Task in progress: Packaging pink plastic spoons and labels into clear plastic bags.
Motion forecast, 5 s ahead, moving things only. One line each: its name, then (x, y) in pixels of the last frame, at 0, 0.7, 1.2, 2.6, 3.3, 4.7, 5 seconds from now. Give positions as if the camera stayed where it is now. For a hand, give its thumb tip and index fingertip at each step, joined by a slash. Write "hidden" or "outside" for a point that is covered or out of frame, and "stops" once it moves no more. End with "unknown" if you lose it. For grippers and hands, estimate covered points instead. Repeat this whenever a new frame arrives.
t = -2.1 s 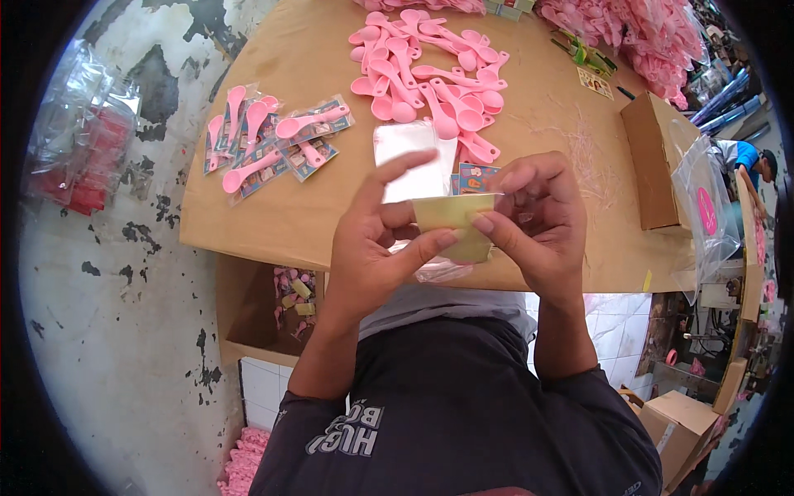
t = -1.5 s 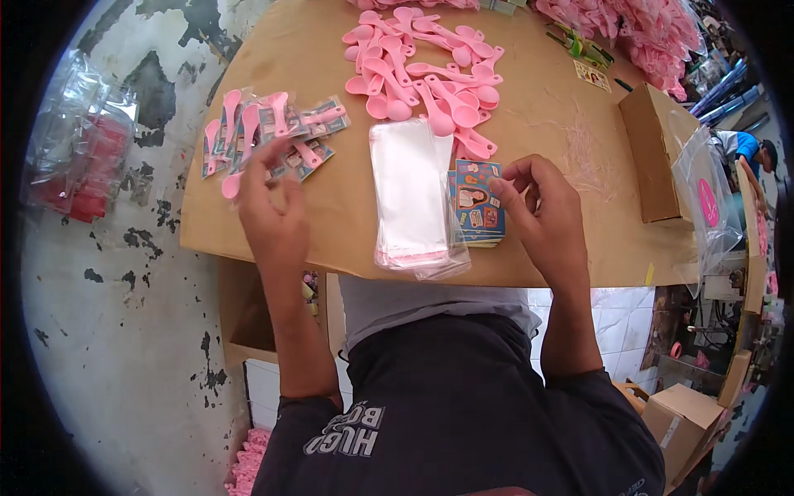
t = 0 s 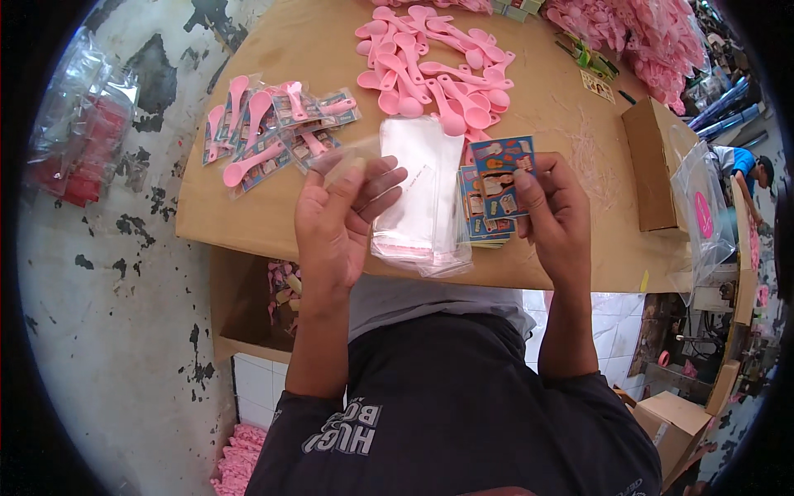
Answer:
clear plastic bag: (347, 171) (390, 160) (401, 176) (446, 212) (333, 181) (307, 187) (300, 176)
blue printed label card: (504, 177) (466, 184) (446, 191) (428, 195) (324, 172) (292, 182) (283, 175)
pink plastic spoon: hidden hidden hidden hidden hidden (520, 79) (475, 190)
left hand: (348, 162)/(352, 149) (398, 162)/(394, 142) (403, 168)/(396, 143) (420, 158)/(415, 104) (309, 142)/(326, 118) (269, 168)/(284, 133) (254, 164)/(267, 120)
right hand: (518, 177)/(514, 165) (483, 199)/(477, 186) (482, 197)/(486, 178) (452, 212)/(464, 216) (476, 256)/(474, 241) (573, 77)/(572, 74) (530, 199)/(532, 193)

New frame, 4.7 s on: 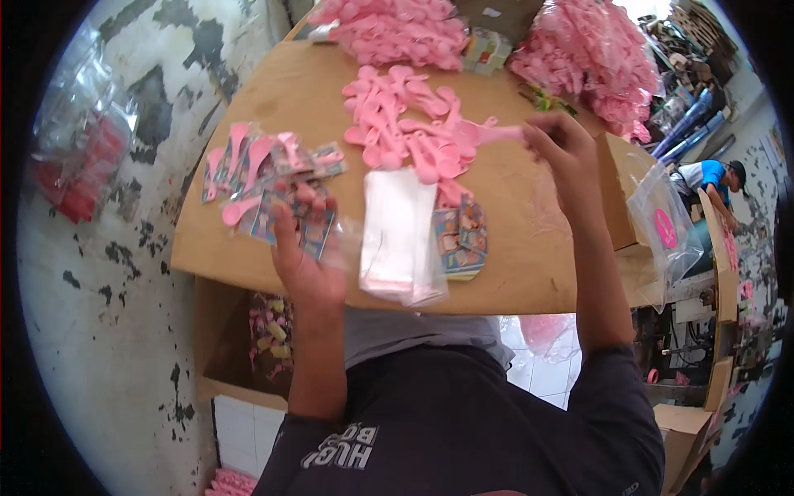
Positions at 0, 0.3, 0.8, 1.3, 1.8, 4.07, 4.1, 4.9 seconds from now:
clear plastic bag: (305, 227) (305, 212) (398, 234) (382, 223) (468, 259) (453, 288) (452, 288) (445, 263)
blue printed label card: (294, 221) (293, 208) (385, 220) (378, 217) (442, 250) (449, 298) (448, 297) (445, 266)
pink plastic spoon: (486, 133) (451, 228) (383, 220) (373, 214) (439, 246) (453, 274) (453, 272) (446, 243)
left hand: (274, 207)/(286, 178) (264, 201)/(276, 165) (369, 199)/(395, 171) (381, 190)/(396, 173) (372, 197)/(405, 178) (462, 265)/(455, 218) (460, 264)/(452, 221) (424, 238)/(431, 222)
right hand: (531, 127)/(531, 124) (497, 235)/(499, 229) (441, 256)/(456, 237) (482, 272)/(477, 263) (454, 254)/(451, 229) (524, 197)/(533, 186) (537, 192)/(547, 181) (479, 231)/(472, 223)

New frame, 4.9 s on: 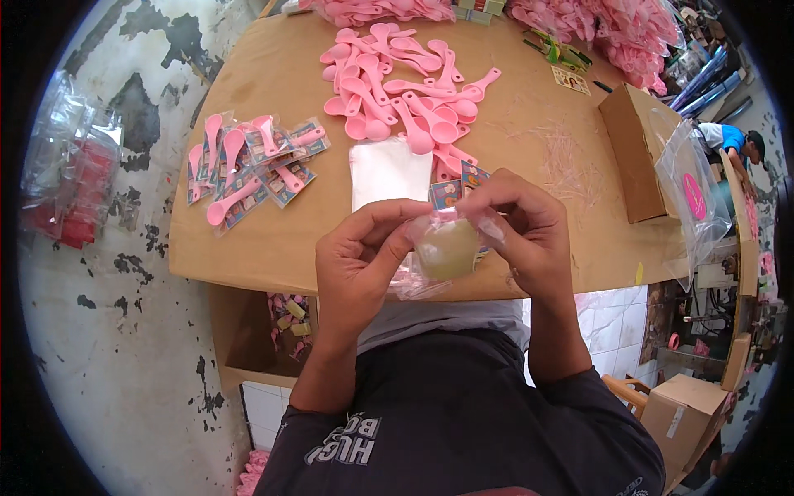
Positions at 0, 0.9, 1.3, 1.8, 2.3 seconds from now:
clear plastic bag: (444, 244) (461, 239) (302, 154) (287, 124) (287, 124)
blue printed label card: (444, 248) (458, 245) (301, 155) (287, 125) (287, 125)
pink plastic spoon: (444, 221) (457, 231) (300, 153) (282, 119) (282, 119)
left hand: (412, 224)/(419, 202) (443, 260)/(435, 202) (292, 196)/(272, 166) (306, 204)/(304, 168) (324, 206)/(325, 181)
right hand: (478, 210)/(468, 202) (479, 249)/(500, 202) (476, 221)/(483, 196) (603, 214)/(583, 191) (589, 168)/(592, 144)

